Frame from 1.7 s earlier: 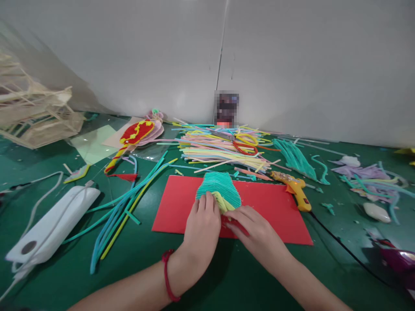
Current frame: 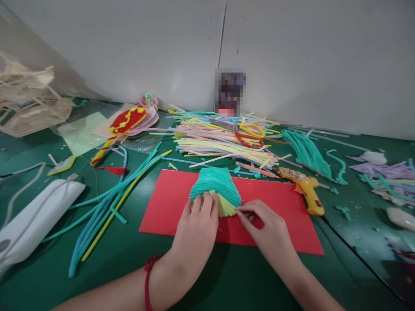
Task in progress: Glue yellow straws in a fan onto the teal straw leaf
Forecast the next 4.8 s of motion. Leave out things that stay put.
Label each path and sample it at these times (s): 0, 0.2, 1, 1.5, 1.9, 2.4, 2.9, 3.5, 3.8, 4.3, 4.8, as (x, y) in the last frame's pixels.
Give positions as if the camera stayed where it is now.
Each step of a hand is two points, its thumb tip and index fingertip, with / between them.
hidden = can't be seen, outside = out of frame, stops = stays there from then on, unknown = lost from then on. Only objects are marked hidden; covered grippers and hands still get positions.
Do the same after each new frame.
left hand: (206, 213)/(215, 194) (206, 213)/(215, 194) (214, 225)/(227, 206) (209, 220)/(219, 202) (212, 216)/(218, 199) (214, 217)/(222, 199) (218, 213)/(222, 200) (219, 213)/(221, 200) (217, 214)/(222, 196) (215, 207)/(221, 190) (209, 195)/(210, 193)
right hand: (240, 212)/(237, 215) (241, 213)/(237, 215) (241, 214)/(237, 217) (241, 214)/(237, 217) (241, 214)/(237, 216) (240, 216)/(237, 216) (241, 215)/(237, 216) (241, 216)/(237, 216) (241, 215)/(237, 216) (241, 216)/(233, 214) (234, 225)/(225, 211)

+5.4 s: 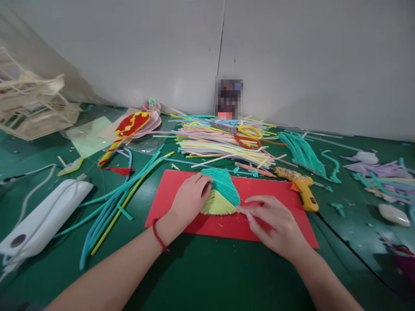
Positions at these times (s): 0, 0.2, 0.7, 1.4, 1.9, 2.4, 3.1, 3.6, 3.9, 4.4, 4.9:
left hand: (208, 184)/(212, 184) (209, 185)/(212, 185) (209, 185)/(212, 185) (216, 191)/(212, 186) (216, 191)/(213, 185) (216, 191)/(213, 186) (216, 191)/(213, 186) (216, 190)/(214, 186) (218, 191)/(213, 187) (214, 187)/(213, 187) (213, 188)/(213, 188)
right hand: (249, 213)/(237, 210) (249, 214)/(237, 213) (249, 213)/(238, 214) (240, 216)/(232, 212) (241, 216)/(233, 212) (246, 212)/(235, 210) (239, 221)/(228, 220) (241, 219)/(230, 218) (239, 218)/(230, 216) (239, 218)/(230, 217) (232, 196)/(228, 192)

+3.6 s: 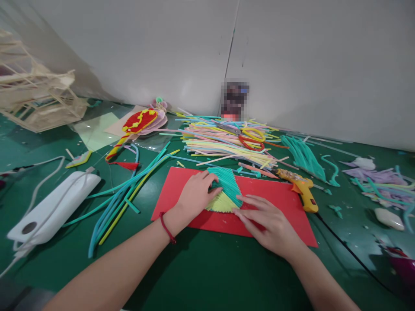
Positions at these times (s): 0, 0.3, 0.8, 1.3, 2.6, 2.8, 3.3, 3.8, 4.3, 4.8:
left hand: (220, 187)/(218, 184) (222, 189)/(217, 185) (217, 185)/(217, 185) (216, 185)/(216, 186) (214, 185)/(216, 185) (215, 185)/(216, 186) (217, 187)/(215, 182) (222, 194)/(217, 187) (216, 185)/(214, 187) (203, 173)/(201, 179)
right hand: (245, 215)/(234, 214) (242, 215)/(234, 212) (243, 215)/(234, 213) (235, 194)/(231, 190) (273, 154)/(269, 170) (242, 183)/(247, 183) (229, 200)/(235, 206) (228, 201)/(235, 208) (228, 200)/(235, 209) (244, 190)/(239, 191)

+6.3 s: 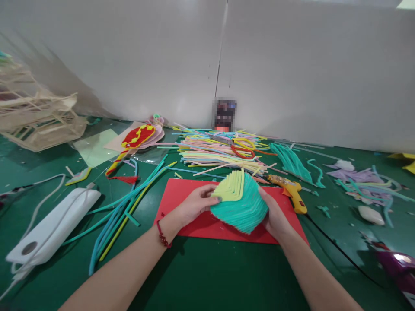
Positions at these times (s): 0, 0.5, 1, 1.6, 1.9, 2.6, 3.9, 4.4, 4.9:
teal straw leaf with yellow fan: (239, 202) (234, 211) (232, 206) stops
right hand: (258, 188)/(246, 189) (243, 201)/(233, 195) (235, 200)/(231, 195) (235, 199)/(232, 196) (234, 199)/(231, 196) (236, 198)/(232, 193) stops

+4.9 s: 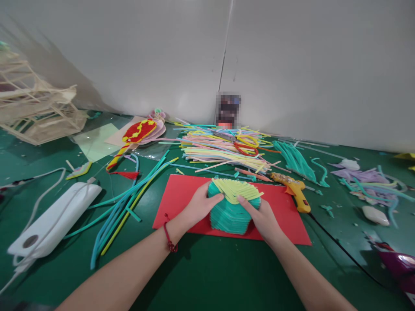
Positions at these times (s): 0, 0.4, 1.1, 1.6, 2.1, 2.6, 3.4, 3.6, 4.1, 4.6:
teal straw leaf with yellow fan: (233, 206) (233, 205) (233, 205) (234, 206) (234, 206) (225, 201) (232, 207) (228, 206) stops
left hand: (227, 194)/(227, 183) (229, 193)/(228, 184) (231, 192)/(229, 184) (230, 193)/(227, 185) (232, 198)/(228, 184) (210, 179)/(211, 181) (228, 204)/(230, 186) (238, 222)/(242, 195) (237, 219)/(239, 194) (225, 195)/(224, 183)
right hand: (237, 196)/(234, 190) (238, 196)/(234, 190) (239, 196)/(235, 190) (238, 197)/(234, 191) (239, 196)/(235, 190) (247, 190)/(244, 191) (246, 189)/(246, 191) (246, 189)/(245, 191) (241, 166)/(237, 168) (227, 158)/(222, 159)

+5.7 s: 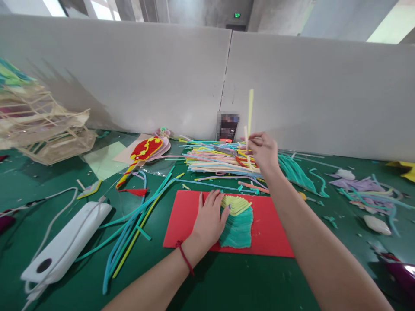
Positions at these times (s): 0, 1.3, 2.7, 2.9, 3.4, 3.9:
long pale yellow straw: (250, 131) (233, 163) (258, 199) (251, 201) (250, 196) (252, 195)
left hand: (228, 206)/(225, 196) (214, 194)/(217, 179) (232, 210)/(233, 208) (236, 213)/(235, 213) stops
right hand: (246, 139)/(250, 139) (217, 161)/(213, 161) (257, 201)/(256, 204) (253, 202)/(252, 203) (250, 199)/(250, 202) (252, 198)/(251, 202)

